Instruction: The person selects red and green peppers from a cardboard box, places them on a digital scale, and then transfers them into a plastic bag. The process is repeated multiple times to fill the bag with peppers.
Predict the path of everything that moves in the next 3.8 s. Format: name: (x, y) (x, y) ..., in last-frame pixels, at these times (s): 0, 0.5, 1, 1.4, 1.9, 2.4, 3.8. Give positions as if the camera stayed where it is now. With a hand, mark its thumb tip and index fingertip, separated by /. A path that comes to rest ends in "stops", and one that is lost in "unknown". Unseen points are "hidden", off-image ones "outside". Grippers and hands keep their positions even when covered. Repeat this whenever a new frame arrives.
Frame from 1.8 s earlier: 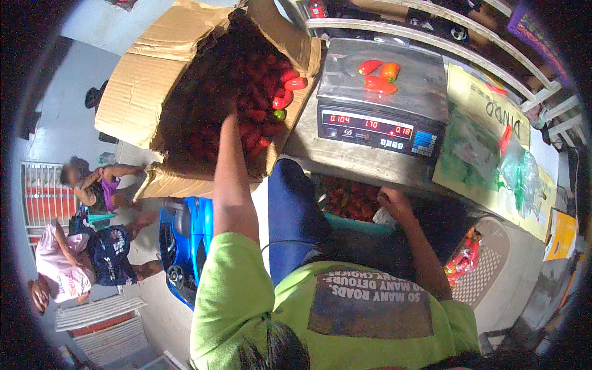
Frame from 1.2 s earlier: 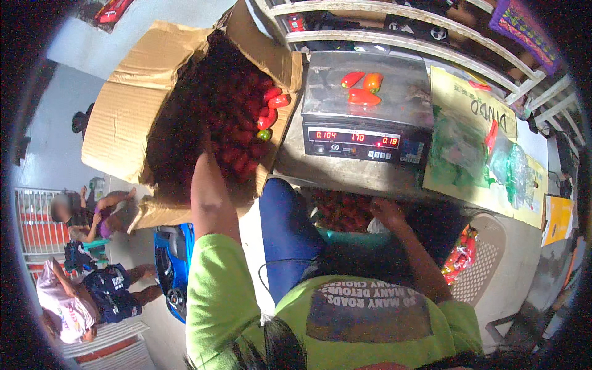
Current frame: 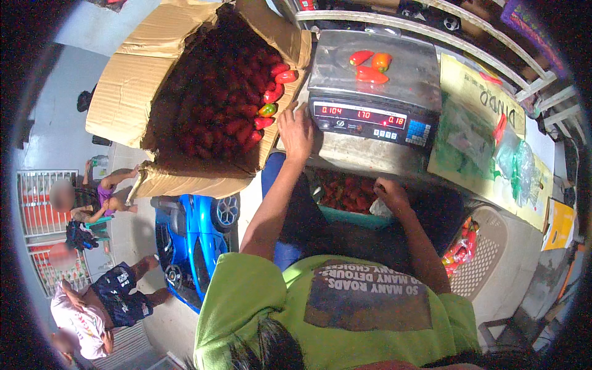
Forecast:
short red pepper: hidden hidden (271, 103) (360, 50) (365, 61) (365, 61) (368, 48)
clear plastic bag: (381, 207) (380, 206) (378, 207) (379, 205) (380, 206) (387, 208) (430, 190)
left hand: (306, 122)/(301, 104) (270, 127)/(260, 117) (280, 105)/(270, 97) (365, 51)/(355, 40) (280, 140)/(279, 132) (314, 140)/(314, 133) (374, 44)/(372, 40)
right hand: (375, 189)/(377, 187) (374, 188)/(377, 187) (371, 188)/(373, 186) (372, 187)/(375, 185) (377, 187)/(380, 187) (390, 188)/(393, 184) (445, 189)/(449, 188)

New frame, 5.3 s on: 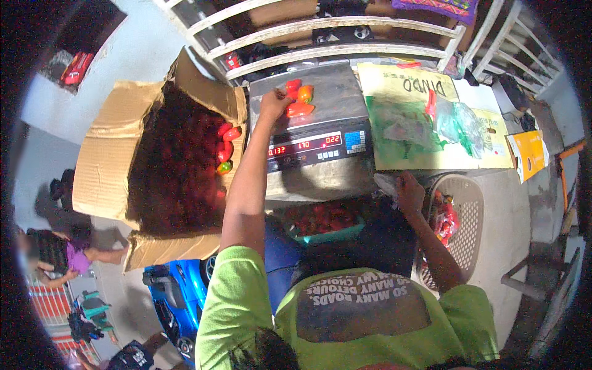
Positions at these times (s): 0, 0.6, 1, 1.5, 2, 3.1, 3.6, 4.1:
left hand: (295, 99)/(283, 96) (204, 141)/(197, 143) (220, 153)/(205, 148) (236, 154)/(222, 143) (285, 134)/(275, 118) (295, 91)/(283, 89) (293, 81)/(284, 79) (201, 131)/(195, 128)

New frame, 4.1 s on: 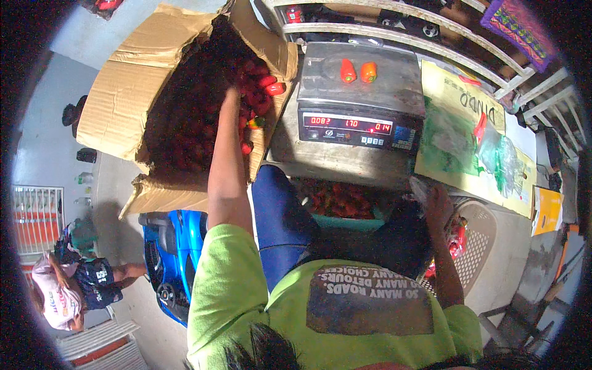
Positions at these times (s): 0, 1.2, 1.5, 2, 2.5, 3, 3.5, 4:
green pepper: (256, 122) (353, 49) (365, 61) (369, 65) (369, 65) (362, 58) (324, 76) hidden
clear plastic bag: (419, 191) (418, 192) (418, 192) (412, 194) (411, 201) stops
left hand: (241, 77)/(235, 73) (352, 52)/(350, 44) (359, 59)/(361, 51) (274, 148)/(277, 144) (331, 113)/(332, 108) (367, 63)/(354, 54) (334, 79)/(321, 63) (235, 80)/(231, 77)

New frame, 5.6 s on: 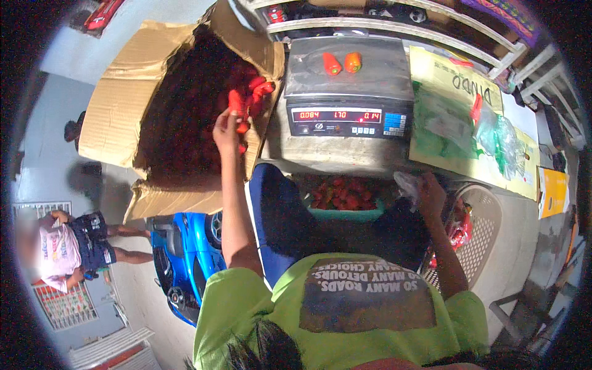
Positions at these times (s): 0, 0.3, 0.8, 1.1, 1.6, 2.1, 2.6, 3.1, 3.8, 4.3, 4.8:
long red pepper: (235, 104) (317, 41) (342, 49) (334, 38) (280, 107) (267, 96) (266, 90) hidden hidden hidden hidden
plump red pepper: hidden hidden hidden hidden hidden hidden hidden (255, 86) (335, 56) (338, 52) (338, 52)
left hand: (236, 111)/(236, 108) (318, 48)/(307, 47) (344, 52)/(331, 47) (332, 47)/(323, 41) (251, 87)/(239, 78) (273, 101)/(262, 96) (229, 74)/(218, 70) (260, 93)/(248, 82) (340, 47)/(325, 41) (304, 56)/(299, 52) (326, 48)/(320, 38)

